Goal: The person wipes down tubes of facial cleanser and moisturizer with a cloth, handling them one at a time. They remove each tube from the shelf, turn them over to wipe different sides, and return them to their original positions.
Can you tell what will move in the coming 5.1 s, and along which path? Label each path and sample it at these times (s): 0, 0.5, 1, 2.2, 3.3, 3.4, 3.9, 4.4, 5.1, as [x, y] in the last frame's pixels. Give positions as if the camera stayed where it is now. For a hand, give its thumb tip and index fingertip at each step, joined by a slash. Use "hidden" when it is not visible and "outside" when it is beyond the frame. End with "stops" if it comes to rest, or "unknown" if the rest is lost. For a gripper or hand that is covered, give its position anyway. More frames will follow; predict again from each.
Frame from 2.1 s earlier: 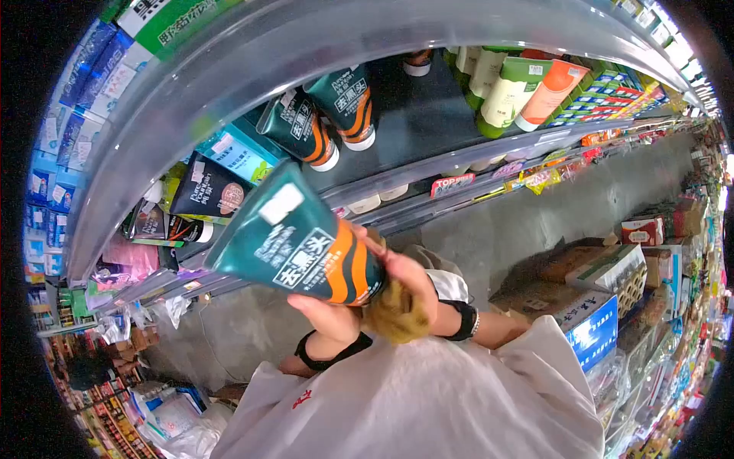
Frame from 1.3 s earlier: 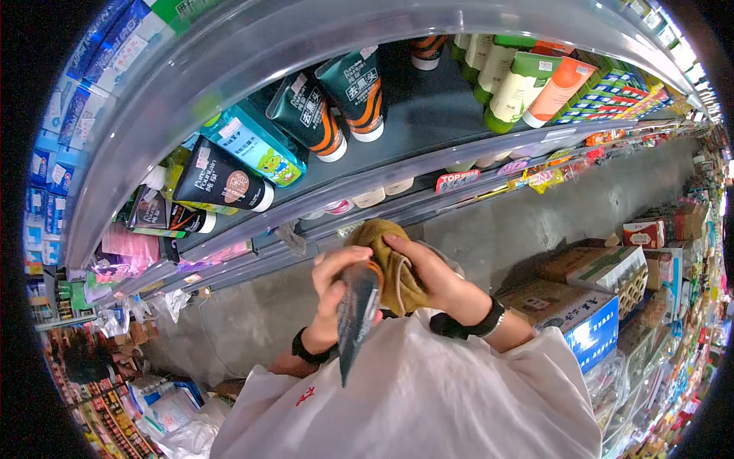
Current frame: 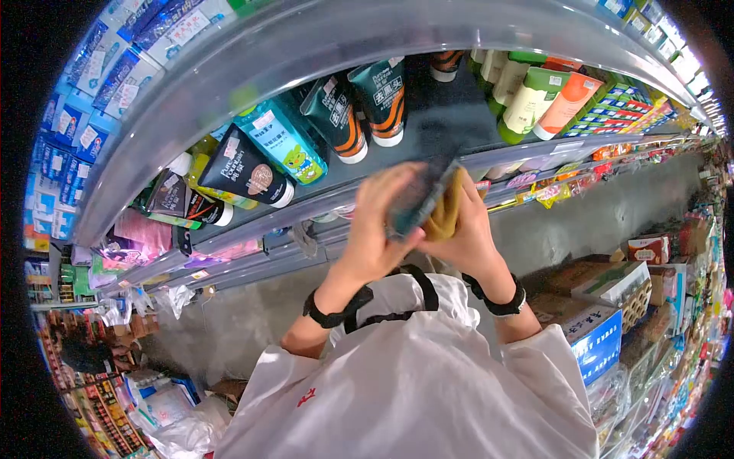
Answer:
olive-yellow cloth: [445, 207] [466, 159] [450, 118] [432, 119] [543, 239] [544, 240] [560, 220] [524, 195] [560, 207]
teal and orange cleanser tube: [422, 201] [460, 127] [428, 78] [410, 83] hidden hidden [403, 83] stops
teal and orange cleanser tube: [445, 63] [445, 63] [445, 63] [445, 63] [441, 93] [458, 94] [503, 209] [515, 260] [529, 239]
left hand: [425, 232]/[407, 173] [380, 172]/[381, 127] [391, 174]/[387, 149] [406, 177]/[405, 156] [442, 68]/[427, 56] [470, 73]/[453, 62] [515, 224]/[482, 191] [508, 234]/[489, 206] [522, 234]/[515, 207]
right hand: [411, 230]/[431, 181] [426, 153]/[453, 128] [416, 105]/[442, 91] [417, 109]/[415, 98] [538, 231]/[528, 232] [538, 230]/[527, 230] [543, 236]/[552, 195] [516, 223]/[520, 191] [548, 174]/[544, 181]

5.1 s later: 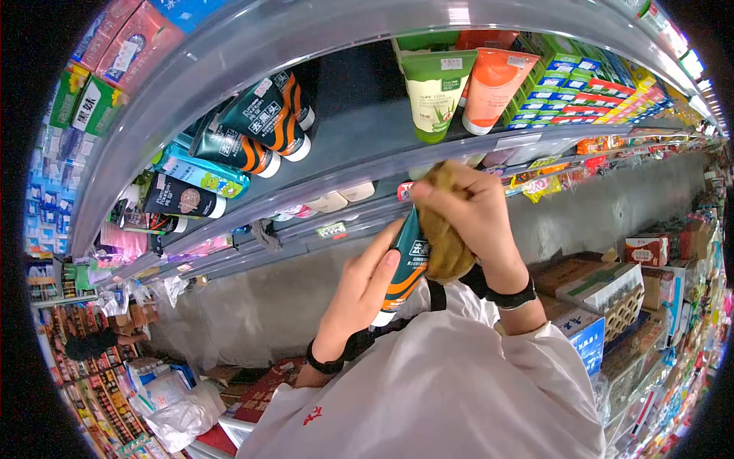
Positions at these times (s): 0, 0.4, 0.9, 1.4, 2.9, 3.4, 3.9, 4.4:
olive-yellow cloth: [445, 225] [416, 207] [440, 205] [425, 204] [436, 204] [407, 222] [458, 192] [430, 213]
teal and orange cleanser tube: [408, 259] [402, 261] [415, 235] [399, 264] [417, 240] [406, 247] [412, 243] [416, 240]
left hand: [394, 255]/[398, 222] [388, 253]/[397, 228] [397, 247]/[400, 217] [364, 246]/[395, 231] [404, 269]/[405, 233] [406, 262]/[402, 233] [402, 261]/[403, 232] [406, 253]/[412, 226]
right hand: [422, 186]/[428, 192] [409, 224]/[413, 207] [457, 146]/[444, 182] [428, 218]/[420, 183] [484, 133]/[456, 172] [428, 179]/[416, 205] [492, 143]/[464, 175] [464, 184]/[447, 214]

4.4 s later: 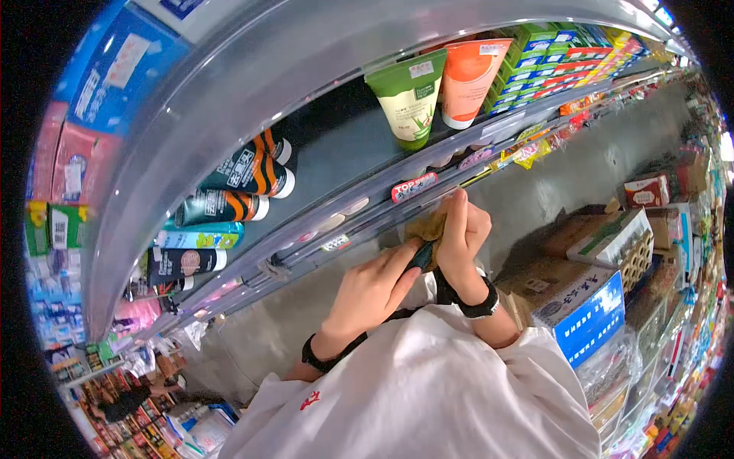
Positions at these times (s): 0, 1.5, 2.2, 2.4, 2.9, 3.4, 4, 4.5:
olive-yellow cloth: [430, 227] [371, 235] [366, 259] [315, 255] [340, 265] [372, 277] [373, 321] [379, 326]
teal and orange cleanser tube: [422, 256] [351, 253] [304, 257] [342, 315] [331, 312] [294, 261] [296, 317] [325, 348]
left hand: [415, 271]/[415, 244] [335, 239]/[359, 226] [299, 297]/[320, 232] [350, 316]/[359, 272] [348, 315]/[348, 277] [289, 269]/[313, 228] [345, 338]/[315, 290] [349, 345]/[361, 320]
right hand: [459, 191]/[447, 224] [333, 274]/[339, 222] [392, 246]/[371, 229] [364, 252]/[340, 248] [383, 253]/[362, 257] [349, 323]/[344, 306] [369, 263]/[350, 279] [359, 276]/[345, 277]

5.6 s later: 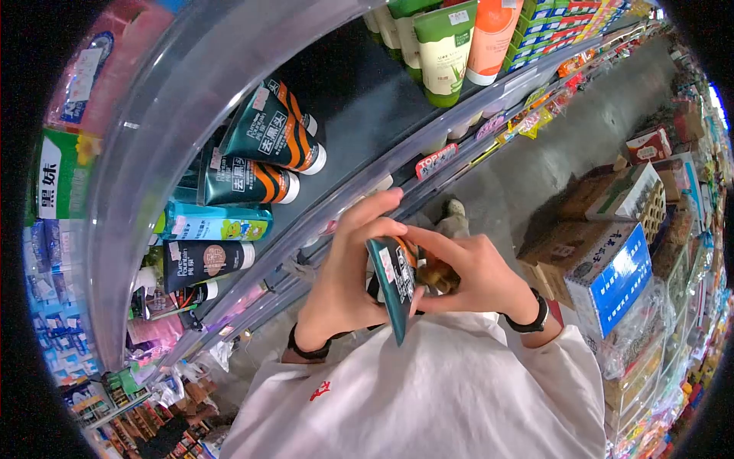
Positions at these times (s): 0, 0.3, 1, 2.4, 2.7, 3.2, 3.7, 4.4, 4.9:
olive-yellow cloth: [436, 273] [410, 231] [384, 183] [464, 214] [500, 213] [535, 188] [528, 207] [410, 217] [395, 249]
teal and orange cleanser tube: [393, 278] [376, 233] [316, 111] [308, 99] stops
green and cream aloe tube: [445, 53] [445, 53] [445, 53] [445, 53] [445, 53] [435, 51] [429, 147] [405, 296] [387, 181]
left hand: [421, 293]/[404, 223] [402, 280]/[355, 193] [341, 258]/[325, 225] [447, 201]/[453, 163] [446, 93]/[403, 37] [461, 76]/[423, 49] [447, 170]/[422, 133] [408, 247]/[390, 211] [397, 243]/[375, 208]
right hand: [419, 293]/[409, 235] [391, 261]/[381, 199] [317, 140]/[335, 95] [467, 245]/[448, 223] [512, 202]/[490, 194] [577, 173]/[537, 158] [509, 236]/[525, 190] [395, 255]/[391, 197] [380, 276]/[367, 232]

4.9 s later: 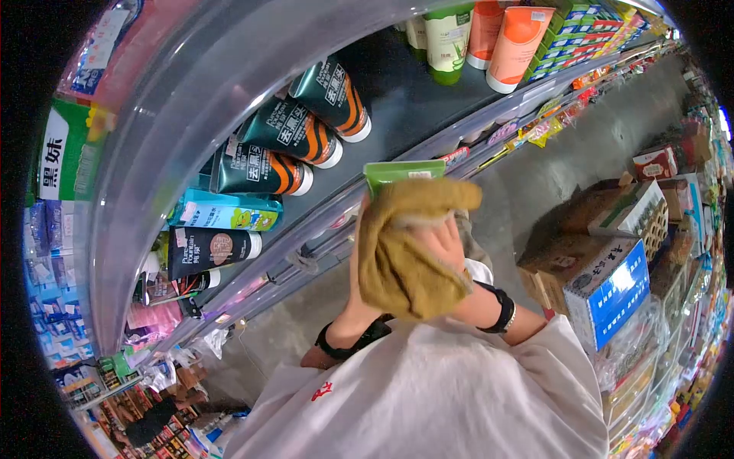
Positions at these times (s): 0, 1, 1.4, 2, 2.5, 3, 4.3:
olive-yellow cloth: [411, 250] [470, 184] [444, 212] [474, 213] [432, 244] [435, 246] [453, 251]
green and cream aloe tube: [404, 181] [405, 250] [396, 265] [362, 245] [356, 239] [352, 244] [435, 316]
left hand: [409, 243]/[389, 207] [385, 248]/[383, 210] [390, 262]/[387, 220] [324, 249]/[356, 213] [361, 276]/[330, 187] [379, 265]/[315, 225] [437, 313]/[453, 287]
right hand: [393, 276]/[385, 231] [506, 167]/[473, 148] [424, 236]/[425, 221] [508, 186]/[474, 175] [448, 215]/[406, 212] [472, 223]/[431, 214] [434, 219]/[426, 236]

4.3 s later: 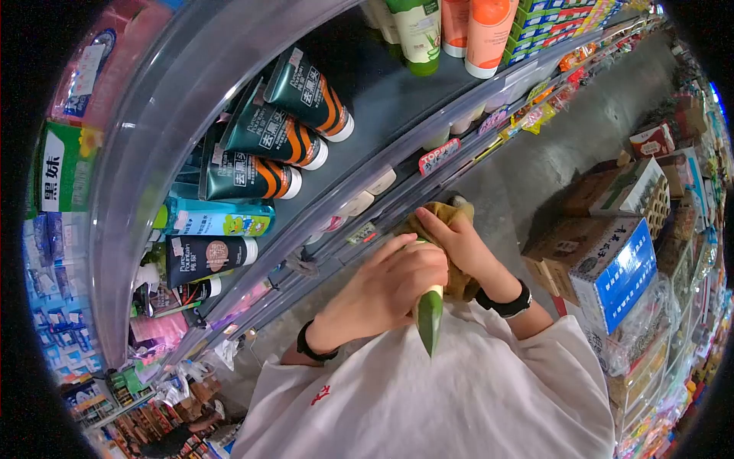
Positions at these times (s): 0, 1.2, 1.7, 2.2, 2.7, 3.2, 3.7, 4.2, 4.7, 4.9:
olive-yellow cloth: [445, 241] [458, 184] [487, 174] [479, 179] [480, 173] [449, 102] [427, 101] [422, 109] [410, 118] [410, 120]
green and cream aloe tube: [428, 308] [451, 240] [363, 93] [360, 91] [361, 82] [364, 81] [345, 88] [328, 100] [307, 113] [306, 113]
left hand: [431, 304]/[443, 276] [472, 249]/[457, 196] [410, 94]/[359, 61] [398, 87]/[325, 60] [388, 75]/[311, 51] [371, 95]/[305, 51] [352, 107]/[298, 63] [329, 118]/[272, 77] [307, 128]/[238, 121] [319, 127]/[241, 129]
right hand: [422, 211]/[417, 228] [433, 177]/[428, 195] [479, 142]/[470, 155] [472, 150]/[463, 160] [466, 151]/[461, 159] [412, 114]/[424, 107] [372, 131]/[401, 122] [372, 149]/[399, 138] [360, 154]/[383, 150] [356, 151]/[375, 145]

